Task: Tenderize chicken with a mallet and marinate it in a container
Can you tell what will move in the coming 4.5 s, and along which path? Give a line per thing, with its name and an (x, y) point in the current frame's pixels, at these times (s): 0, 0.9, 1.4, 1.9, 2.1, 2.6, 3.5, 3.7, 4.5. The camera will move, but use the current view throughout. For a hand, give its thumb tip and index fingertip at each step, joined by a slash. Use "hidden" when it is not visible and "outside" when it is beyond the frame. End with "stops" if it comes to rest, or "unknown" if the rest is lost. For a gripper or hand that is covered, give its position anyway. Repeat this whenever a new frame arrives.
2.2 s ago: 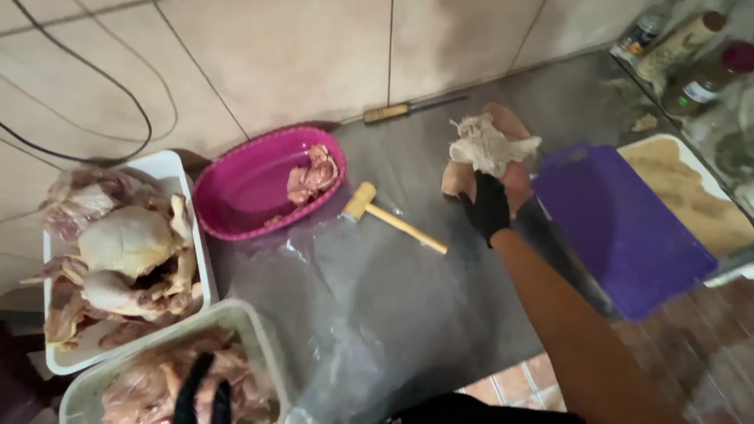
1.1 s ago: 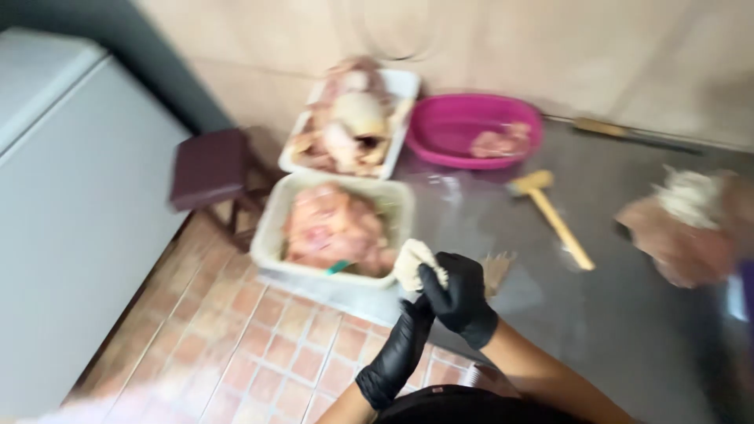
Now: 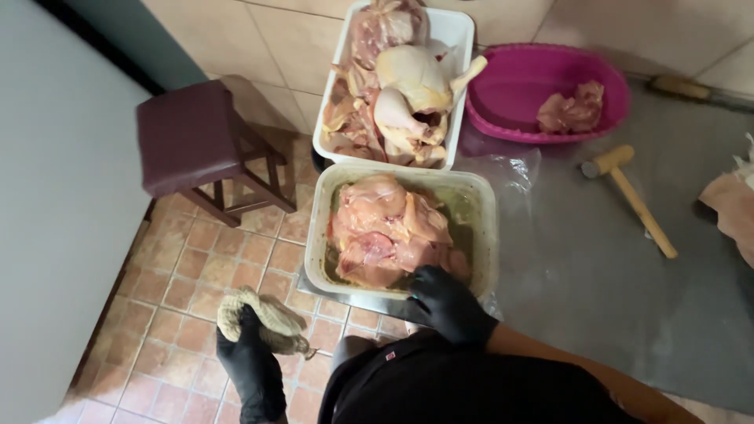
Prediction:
cream knitted cloth: (257, 316) (299, 224) (296, 228) stops
teal-handled utensil: hidden (434, 278) (451, 237) (423, 233) (409, 232) (368, 227) (444, 226) (429, 223) (439, 224)
translucent tub of marinating chicken: (401, 236) (380, 240) stops
left hand: (249, 308)/(246, 301) (317, 233)/(306, 216) (311, 239)/(304, 221) (318, 237)/(307, 224) stops
right hand: (407, 303)/(415, 300) (445, 305)/(436, 287) (455, 251)/(454, 245) (462, 282)/(465, 280) (474, 288)/(473, 287) (367, 223)/(375, 236) (447, 241)/(454, 217) (424, 238)/(433, 222) (446, 228)/(450, 229)

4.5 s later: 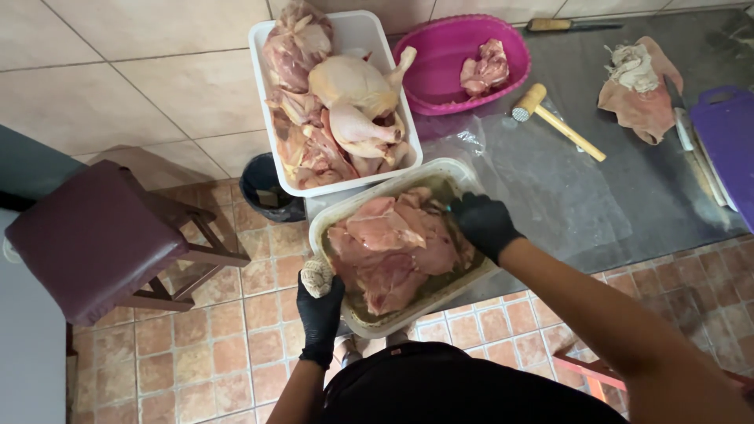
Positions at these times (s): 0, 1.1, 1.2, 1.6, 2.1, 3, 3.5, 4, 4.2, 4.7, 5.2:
teal-handled utensil: (447, 208) (449, 241) (417, 241) (421, 219) (419, 225) (414, 237) (459, 212) (448, 216) (442, 222) (433, 217) (477, 236)
right hand: (461, 209)/(464, 208) (478, 249)/(454, 235) (445, 253)/(425, 236) (422, 240)/(431, 223) (444, 224)/(450, 220) (434, 250)/(415, 226) (455, 226)/(458, 224) (457, 226)/(454, 218) (447, 229)/(443, 221) (441, 225)/(450, 225) (477, 225)/(483, 222)

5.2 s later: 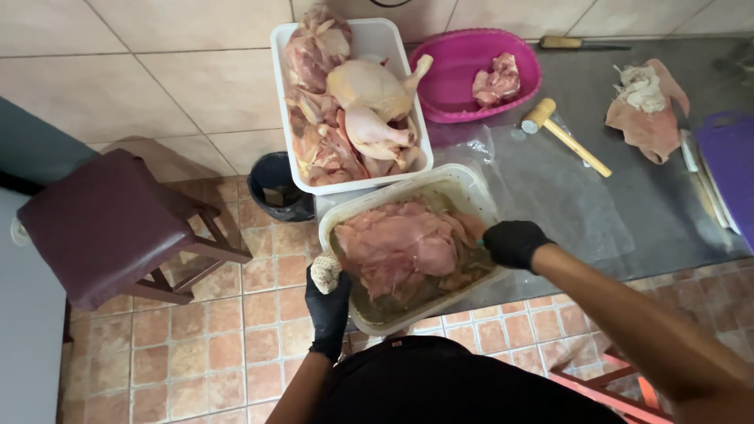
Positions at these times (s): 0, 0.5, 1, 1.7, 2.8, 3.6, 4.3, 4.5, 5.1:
teal-handled utensil: (481, 241) (460, 237) (450, 275) (378, 288) (446, 216) (425, 273) (432, 235) (429, 239) (422, 252)
right hand: (481, 231)/(487, 228) (474, 248)/(467, 236) (468, 282)/(457, 269) (382, 295)/(391, 293) (454, 219)/(458, 221) (436, 280)/(430, 267) (434, 234)/(439, 239) (441, 261)/(441, 258) (429, 222)/(439, 226)

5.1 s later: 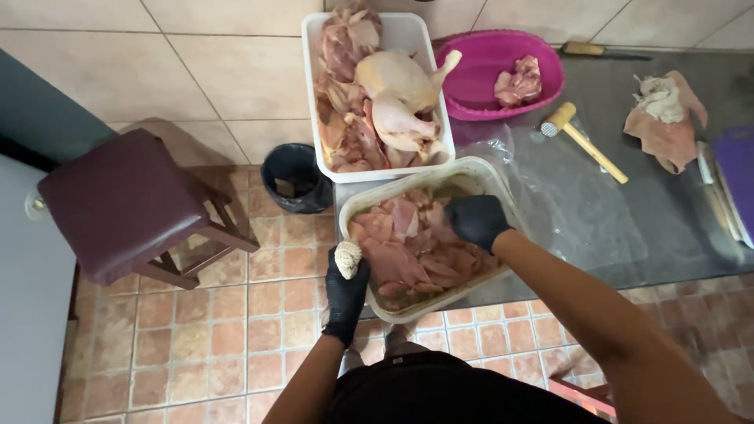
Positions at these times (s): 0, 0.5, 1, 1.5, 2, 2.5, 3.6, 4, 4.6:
cream knitted cloth: (348, 258) (348, 258) (346, 258) (349, 286) (390, 326) (388, 325) (449, 318) (447, 322) (448, 326)
teal-handled utensil: (446, 241) (439, 252) hidden hidden hidden (494, 268) hidden hidden hidden
translucent tub of marinating chicken: (429, 238) (433, 240) (428, 242) (441, 243) (455, 242) (450, 238) (456, 247) (450, 252) (444, 249)
left hand: (367, 260)/(349, 246) (366, 257)/(349, 245) (368, 259)/(345, 238) (369, 281)/(346, 274) (409, 313)/(389, 310) (406, 312)/(385, 308) (468, 291)/(438, 295) (464, 303)/(445, 299) (470, 299)/(443, 300)
right hand: (452, 214)/(460, 219) (439, 249)/(450, 250) (454, 247)/(459, 243) (502, 257)/(504, 260) (473, 216)/(474, 217) (501, 263)/(501, 262) (395, 215)/(392, 221) (424, 197)/(423, 199) (503, 205)/(506, 203)

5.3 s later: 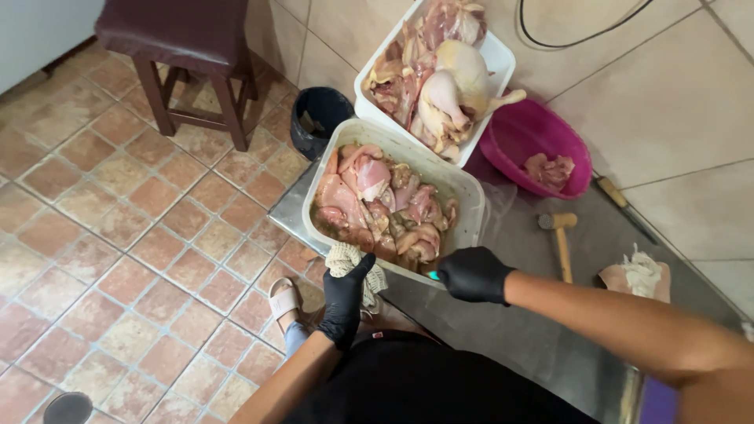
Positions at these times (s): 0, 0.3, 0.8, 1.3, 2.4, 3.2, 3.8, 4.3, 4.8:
cream knitted cloth: (348, 261) (348, 261) (353, 263) (343, 253) (345, 251) (338, 250) (341, 253) (339, 252) (326, 250)
teal-handled utensil: (434, 276) (394, 231) (464, 238) (470, 198) (438, 241) (434, 253) (421, 244) (409, 237) (460, 244)
translucent tub of marinating chicken: (395, 203) (398, 208) (409, 213) (405, 209) (411, 211) (404, 209) (402, 211) (403, 209) (401, 217)
left hand: (378, 257)/(358, 245) (380, 254)/(360, 245) (387, 257)/(363, 249) (378, 240)/(321, 230) (377, 241)/(326, 226) (370, 243)/(322, 228) (369, 243)/(321, 232) (372, 245)/(325, 229) (361, 247)/(319, 228)
right hand: (442, 274)/(452, 279) (405, 238)/(409, 237) (476, 241)/(477, 244) (483, 199)/(486, 207) (447, 242)/(450, 242) (433, 247)/(437, 247) (449, 256)/(458, 259) (412, 236)/(418, 252) (473, 243)/(477, 247)

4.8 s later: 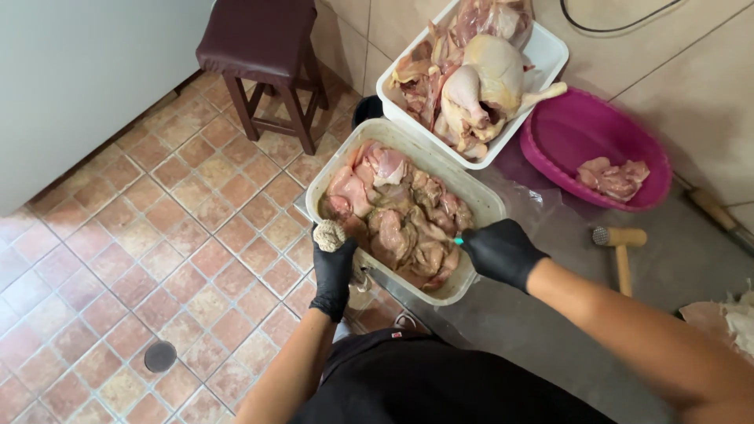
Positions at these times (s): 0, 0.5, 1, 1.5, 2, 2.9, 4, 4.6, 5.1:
teal-handled utensil: (457, 241) (420, 234) (430, 256) (411, 189) (466, 268) (440, 217) (391, 204) (470, 257) hidden
right hand: (471, 241)/(476, 247) (422, 241)/(428, 235) (434, 255)/(438, 255) (423, 193)/(429, 193) (471, 269)/(483, 264) (453, 222)/(454, 223) (406, 207)/(408, 209) (465, 258)/(478, 256) (408, 217)/(410, 219)

